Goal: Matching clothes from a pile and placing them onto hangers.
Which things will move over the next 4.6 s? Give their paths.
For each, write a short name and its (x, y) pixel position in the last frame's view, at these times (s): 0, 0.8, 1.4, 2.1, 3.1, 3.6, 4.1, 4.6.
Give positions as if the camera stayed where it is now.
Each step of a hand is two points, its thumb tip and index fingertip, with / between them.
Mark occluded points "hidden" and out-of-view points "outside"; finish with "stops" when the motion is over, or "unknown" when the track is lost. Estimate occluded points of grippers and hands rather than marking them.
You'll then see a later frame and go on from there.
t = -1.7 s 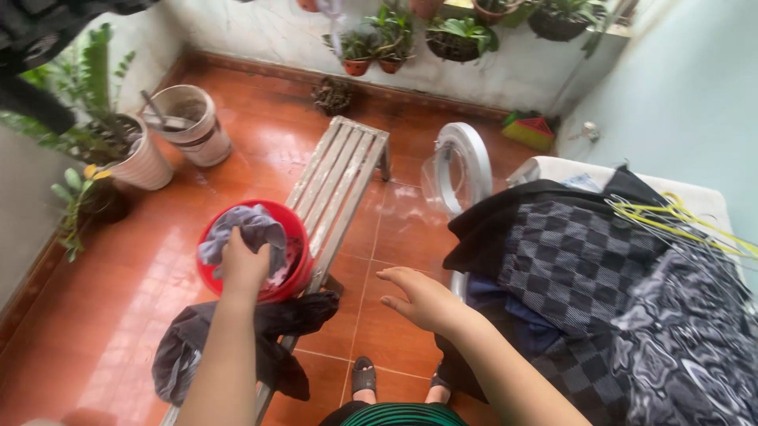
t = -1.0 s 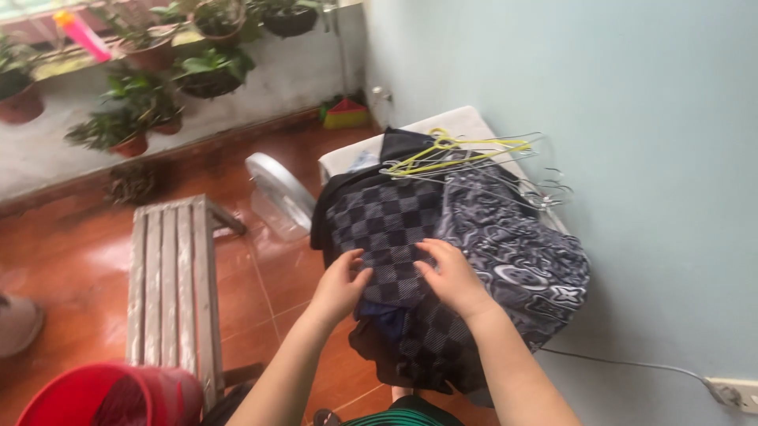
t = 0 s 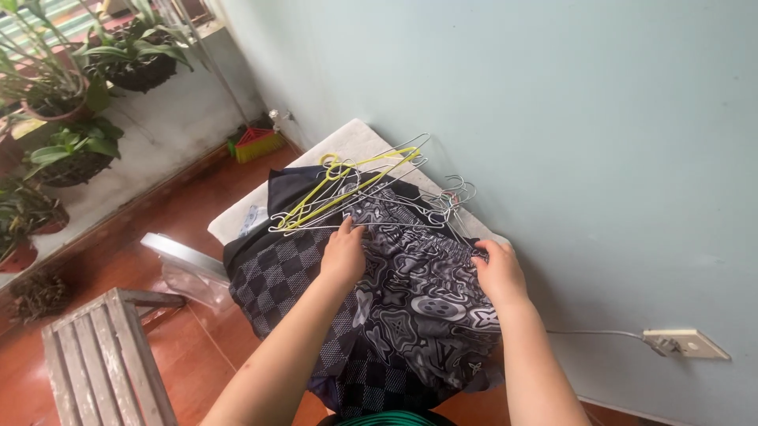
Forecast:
black and gray patterned shorts: (397, 296) (437, 325) (412, 333) (372, 339) (334, 339) (337, 343) (321, 345) (251, 414)
silver wire hanger: (448, 213) (483, 233) (433, 236) (404, 242) (405, 228) (407, 220) (396, 224) (396, 224)
left hand: (355, 249)/(361, 228) (364, 232)/(364, 217) (359, 260)/(360, 249) (304, 259)/(304, 248) (219, 272)/(219, 268) (230, 278)/(230, 272) (223, 285)/(220, 279) (240, 323)/(219, 301)
right hand: (474, 258)/(479, 246) (551, 299)/(544, 292) (505, 275)/(499, 267) (424, 275)/(426, 261) (463, 214)/(459, 212) (450, 226)/(459, 214) (369, 261)/(375, 252) (237, 321)/(232, 302)

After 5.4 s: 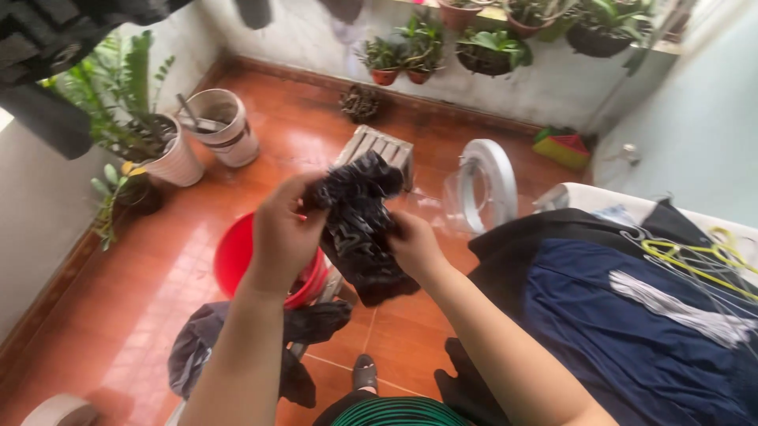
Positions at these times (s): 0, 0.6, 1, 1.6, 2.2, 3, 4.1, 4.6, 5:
black and gray patterned shorts: (361, 225) (270, 255) (275, 267) stops
navy shorts with white drawstring: (628, 331) (628, 331) (628, 331) (628, 331) (603, 383) outside (621, 418) (593, 391) (595, 393)
silver wire hanger: hidden hidden hidden hidden outside outside outside outside (757, 328)
left hand: (326, 206)/(325, 176) (258, 253)/(249, 233) (399, 239)/(410, 223) (631, 360)/(644, 340) (714, 398)/(728, 380) (688, 360)/(708, 347) (697, 312)/(691, 309) (673, 290)/(676, 272) (663, 241)/(667, 251)
right hand: (390, 235)/(383, 219) (333, 267)/(328, 254) (440, 274)/(441, 254) (746, 418)/(757, 410) outside outside outside outside outside

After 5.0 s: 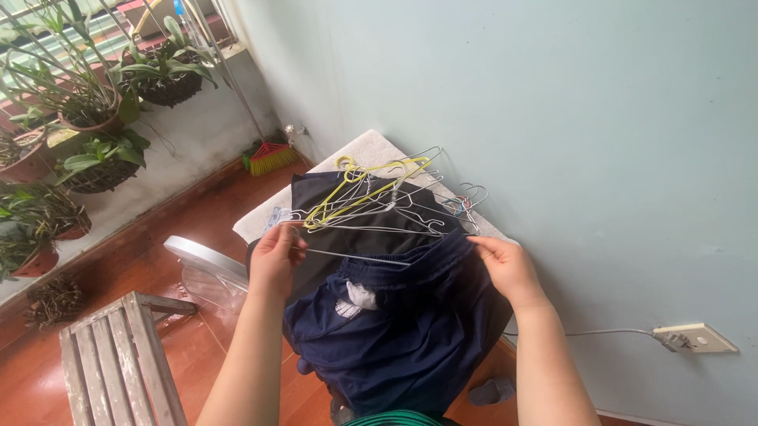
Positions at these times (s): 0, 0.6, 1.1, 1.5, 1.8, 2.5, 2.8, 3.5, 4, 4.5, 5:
navy shorts with white drawstring: (397, 325) (406, 325) (408, 324) (386, 321) (359, 345) (206, 339) outside outside outside stops
black shorts: (343, 243) (343, 243) (343, 243) (343, 243) (343, 243) (343, 243) (343, 243) (343, 243) (343, 243) (343, 243) (398, 299)
silver wire hanger: (361, 234) (381, 222) (373, 221) (373, 221) (373, 221) hidden hidden hidden hidden hidden hidden
left hand: (287, 226)/(300, 225) (305, 224)/(313, 226) (370, 262)/(345, 240) (325, 257)/(327, 253) (301, 267)/(305, 260) (232, 397)/(224, 383) outside outside (172, 409)/(167, 392) (337, 308)/(332, 289) (390, 272)/(383, 255)
right hand: (477, 248)/(471, 240) (487, 266)/(485, 258) (464, 260)/(460, 252) (434, 234)/(427, 228) (335, 275)/(332, 240) (194, 329)/(185, 319) (150, 388)/(141, 385) outside (185, 414)/(171, 410) (381, 276)/(378, 261) (483, 263)/(511, 244)

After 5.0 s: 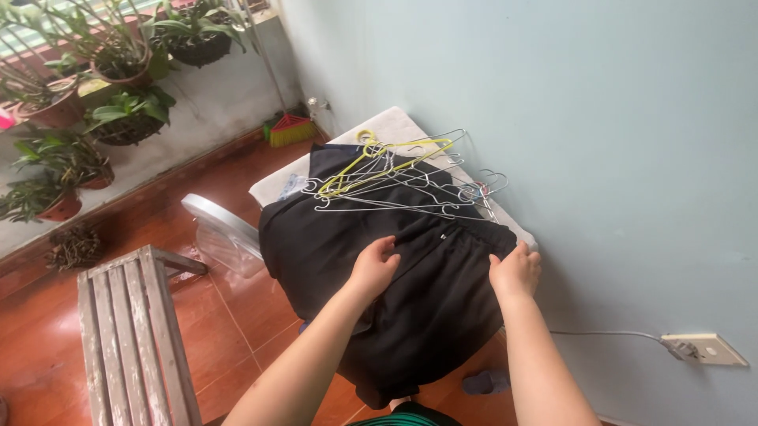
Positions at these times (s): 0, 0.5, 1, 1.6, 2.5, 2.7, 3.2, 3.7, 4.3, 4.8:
black shorts: (403, 284) (429, 289) (448, 284) (459, 290) (406, 295) (360, 318) (221, 362) (180, 371) (166, 362) (217, 357)
silver wire hanger: (483, 199) (493, 204) (506, 220) (501, 240) (428, 198) (374, 187) (236, 211) (135, 192) (101, 188) (274, 194)
left hand: (398, 257)/(393, 239) (414, 224)/(406, 203) (409, 209)/(400, 186) (385, 205)/(383, 182) (326, 230)/(324, 219) (270, 237)/(265, 226) (122, 269)/(113, 258) (39, 284)/(27, 270) (7, 287)/(4, 274) (119, 276)/(118, 265)
right hand: (492, 258)/(524, 243) (516, 266)/(529, 260) (541, 297)/(543, 286) (567, 314)/(557, 301) (527, 242)/(519, 222) (480, 227)/(472, 207) (395, 207)/(380, 188) (338, 241)/(325, 227) (327, 201)/(321, 199) (380, 170)/(384, 156)

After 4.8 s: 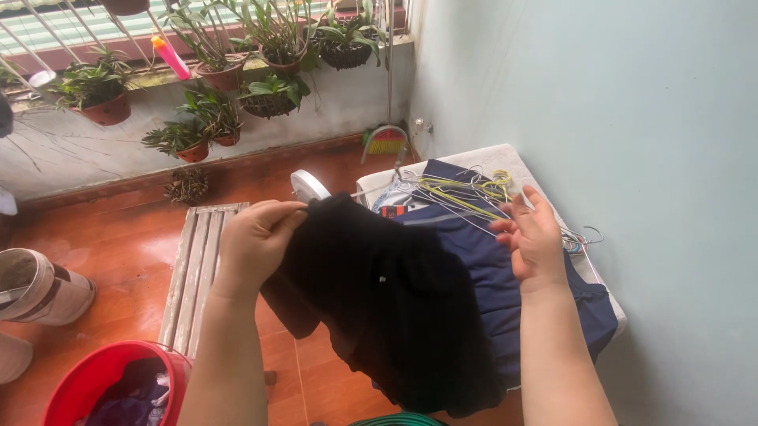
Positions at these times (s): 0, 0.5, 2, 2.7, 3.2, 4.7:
black shorts: (385, 302) (401, 302) (167, 307) (128, 379) (141, 327) (84, 405)
silver wire hanger: (420, 189) (524, 177) (493, 232) stops
left hand: (300, 213)/(300, 205) (296, 196)/(297, 195) (225, 284)/(227, 273) (158, 322)/(121, 274) (85, 285)/(40, 265) (149, 373)/(114, 356)
right hand: (520, 198)/(520, 188) (638, 237)/(623, 242) (228, 288)/(218, 245) (206, 302)/(180, 280) (272, 343)/(268, 274) (161, 355)/(132, 344)

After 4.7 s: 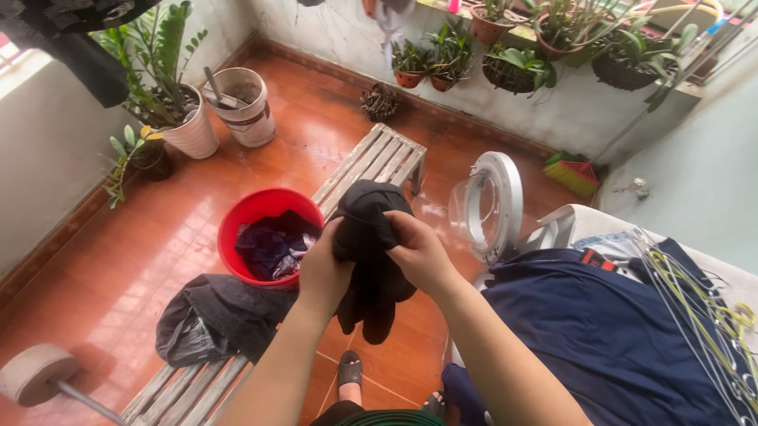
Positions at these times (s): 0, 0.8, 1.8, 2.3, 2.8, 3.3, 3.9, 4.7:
black shorts: (370, 254) (287, 222) (395, 221) hidden hidden hidden hidden hidden
navy shirt: (598, 337) (598, 337) (598, 337) outside outside outside outside outside
left hand: (359, 248)/(349, 218) (281, 243)/(263, 213) (625, 364)/(628, 345) (681, 421)/(682, 396) (692, 421)/(693, 391) (689, 404)/(693, 383) outside outside
right hand: (382, 245)/(372, 221) (389, 245)/(384, 231) outside outside outside outside outside outside

